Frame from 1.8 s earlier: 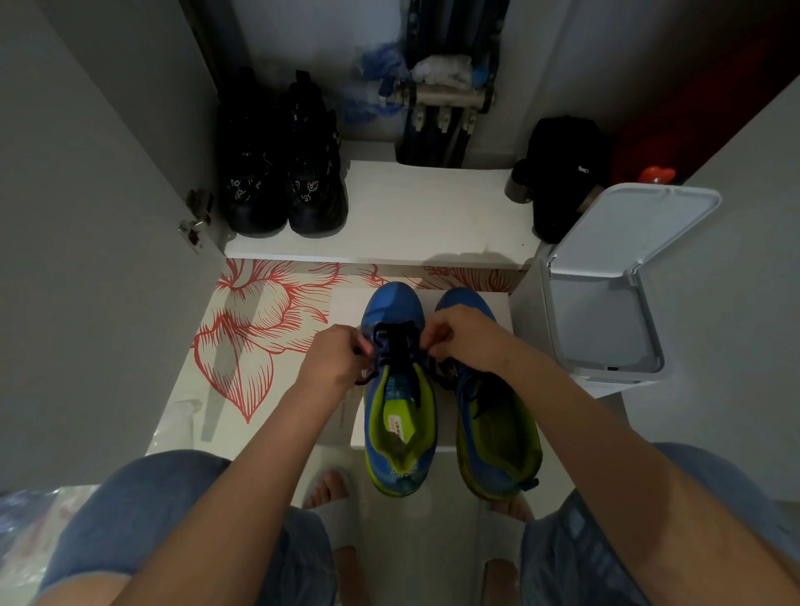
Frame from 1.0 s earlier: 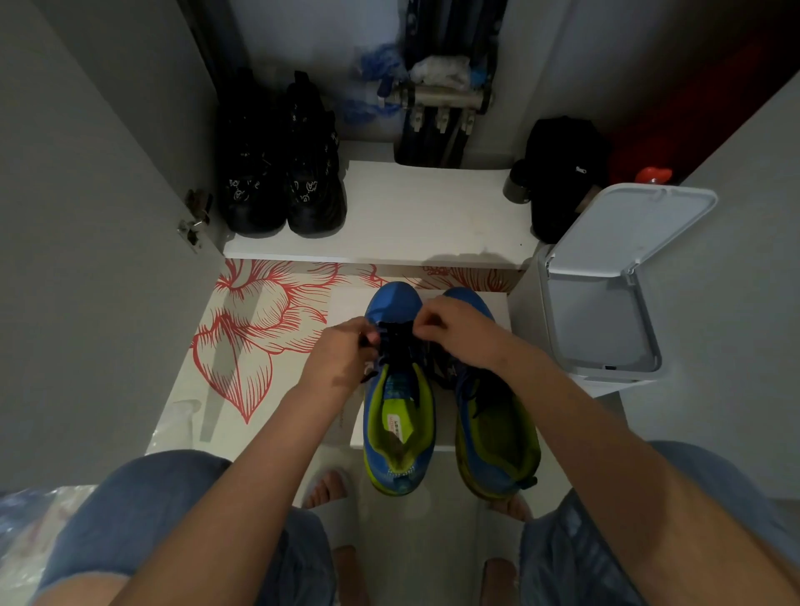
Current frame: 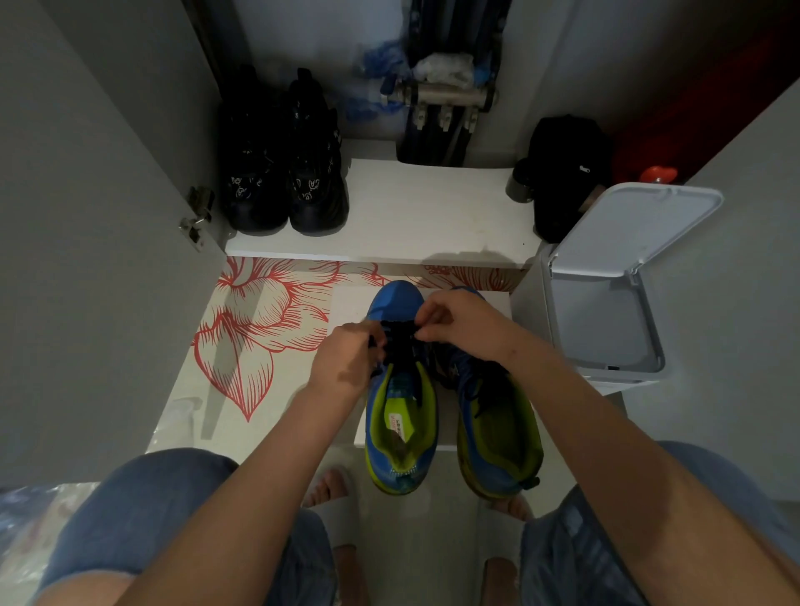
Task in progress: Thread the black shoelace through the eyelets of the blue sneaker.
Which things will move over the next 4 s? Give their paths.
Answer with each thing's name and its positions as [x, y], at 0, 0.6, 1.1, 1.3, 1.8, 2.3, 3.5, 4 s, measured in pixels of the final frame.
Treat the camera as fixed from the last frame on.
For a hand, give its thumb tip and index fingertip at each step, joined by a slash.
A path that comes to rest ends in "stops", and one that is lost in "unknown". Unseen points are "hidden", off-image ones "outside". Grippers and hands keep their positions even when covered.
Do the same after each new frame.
left hand: [375, 349]/[381, 345] [368, 352]/[382, 342] [373, 347]/[375, 352] [375, 362]/[378, 368] [376, 357]/[379, 361] [377, 360]/[381, 360] [382, 353]/[382, 345] [379, 338]/[377, 339]
right hand: [417, 333]/[416, 325] [423, 355]/[421, 343] [424, 348]/[426, 341] [429, 360]/[423, 355] [408, 348]/[412, 356] [441, 362]/[431, 353] [428, 362]/[423, 355] [422, 347]/[419, 349]

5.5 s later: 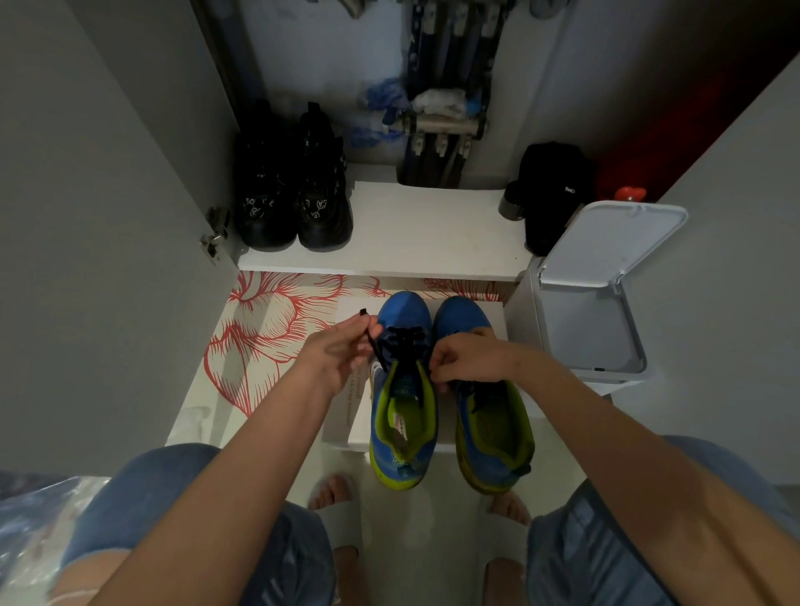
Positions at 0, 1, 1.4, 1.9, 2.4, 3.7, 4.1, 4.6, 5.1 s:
black shoelace: [401, 345] [406, 306] [410, 283] [413, 277] [412, 265] [422, 257] [421, 259] [419, 257] [433, 259]
left hand: [373, 319]/[376, 320] [401, 233]/[416, 226] [404, 186]/[413, 176] [399, 180]/[406, 171] [411, 183]/[419, 173] [383, 369]/[387, 356] [395, 356]/[382, 354] [404, 344]/[385, 349] [416, 317]/[434, 318]
right hand: [430, 373]/[434, 379] [419, 228]/[405, 228] [427, 188]/[411, 181] [426, 163]/[417, 151] [416, 164]/[407, 159] [440, 145]/[428, 136] [438, 149]/[428, 140] [435, 149]/[424, 141] [442, 162]/[438, 156]

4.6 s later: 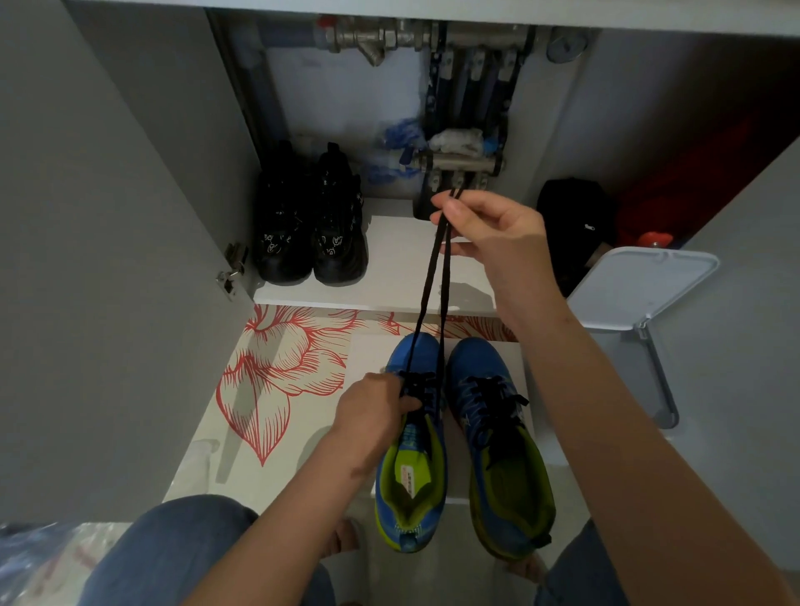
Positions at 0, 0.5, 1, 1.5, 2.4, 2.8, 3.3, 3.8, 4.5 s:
black shoelace: [432, 306] [447, 307] [424, 387] [408, 389] [408, 395] [421, 404] [417, 402] [425, 380] [413, 397]
left hand: [415, 392]/[396, 395] [429, 364]/[448, 365] [435, 348]/[434, 374] [421, 350]/[420, 368] [422, 367]/[429, 396] [416, 403]/[420, 389] [413, 389]/[419, 388] [415, 397]/[417, 386] [377, 423]/[359, 395]
right hand: [449, 203]/[438, 195] [456, 213]/[453, 206] [458, 261]/[453, 260] [423, 394]/[418, 386] [410, 366]/[405, 379] [440, 403]/[416, 390] [429, 400]/[409, 379] [481, 352]/[461, 349] [459, 411]/[455, 403]

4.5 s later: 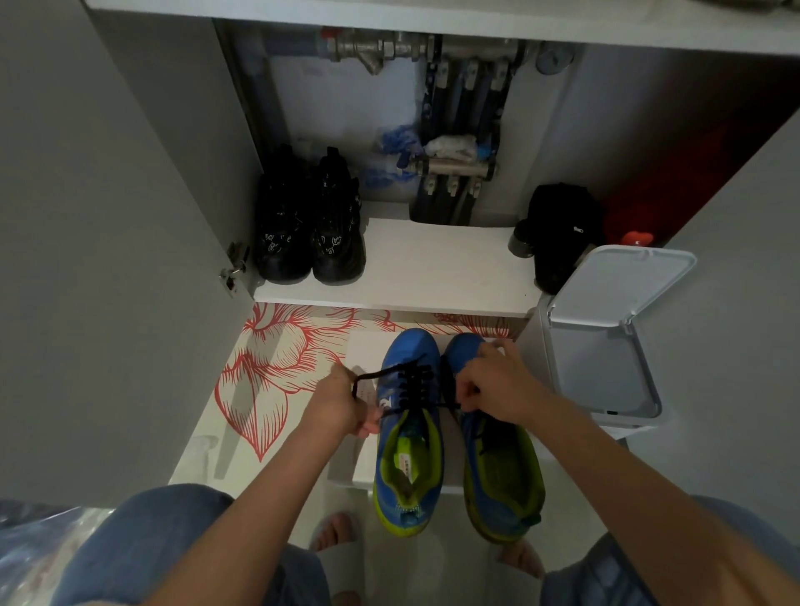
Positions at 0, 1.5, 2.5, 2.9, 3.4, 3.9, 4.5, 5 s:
left hand: [375, 412]/[358, 385] [399, 355]/[414, 368] [414, 377]/[427, 383] [422, 370]/[430, 380] [413, 371]/[418, 383] [408, 369]/[419, 373] [406, 391]/[417, 384] [396, 374]/[402, 369]
right hand: [453, 401]/[450, 394] [433, 386]/[422, 382] [412, 364]/[411, 364] [424, 364]/[415, 359] [420, 377]/[425, 373] [413, 380]/[419, 376] [423, 390]/[408, 377] [426, 389]/[421, 382]

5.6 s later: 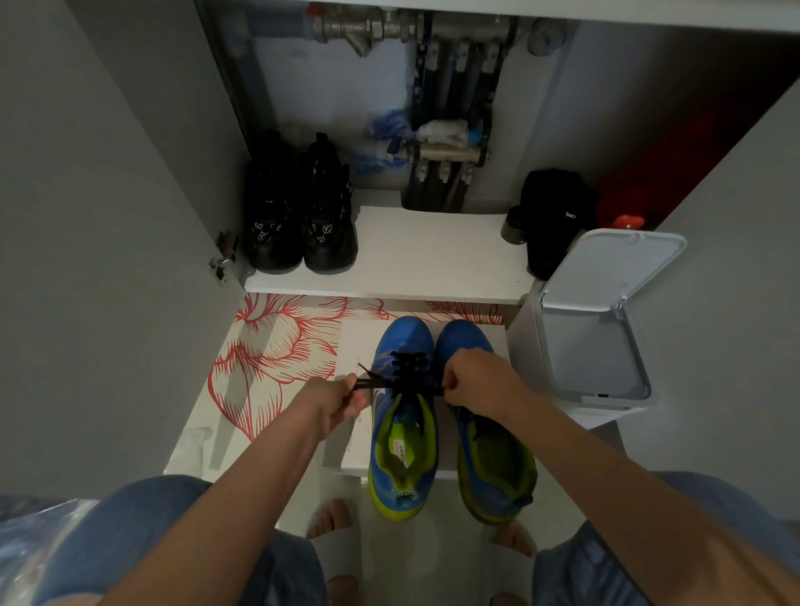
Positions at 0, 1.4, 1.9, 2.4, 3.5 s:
blue sneaker with green lining: [404, 419] [404, 419] [407, 417] [408, 380] [417, 252]
blue sneaker with green lining: [489, 427] [489, 427] [478, 426] [474, 388] [459, 246]
left hand: [353, 384]/[358, 387] [367, 447]/[366, 436] [383, 444]/[387, 411] [388, 401]/[394, 372] [405, 252]/[404, 247]
right hand: [448, 385]/[447, 387] [509, 407]/[517, 401] [513, 464]/[502, 455] [501, 425]/[488, 417] [473, 262]/[473, 263]

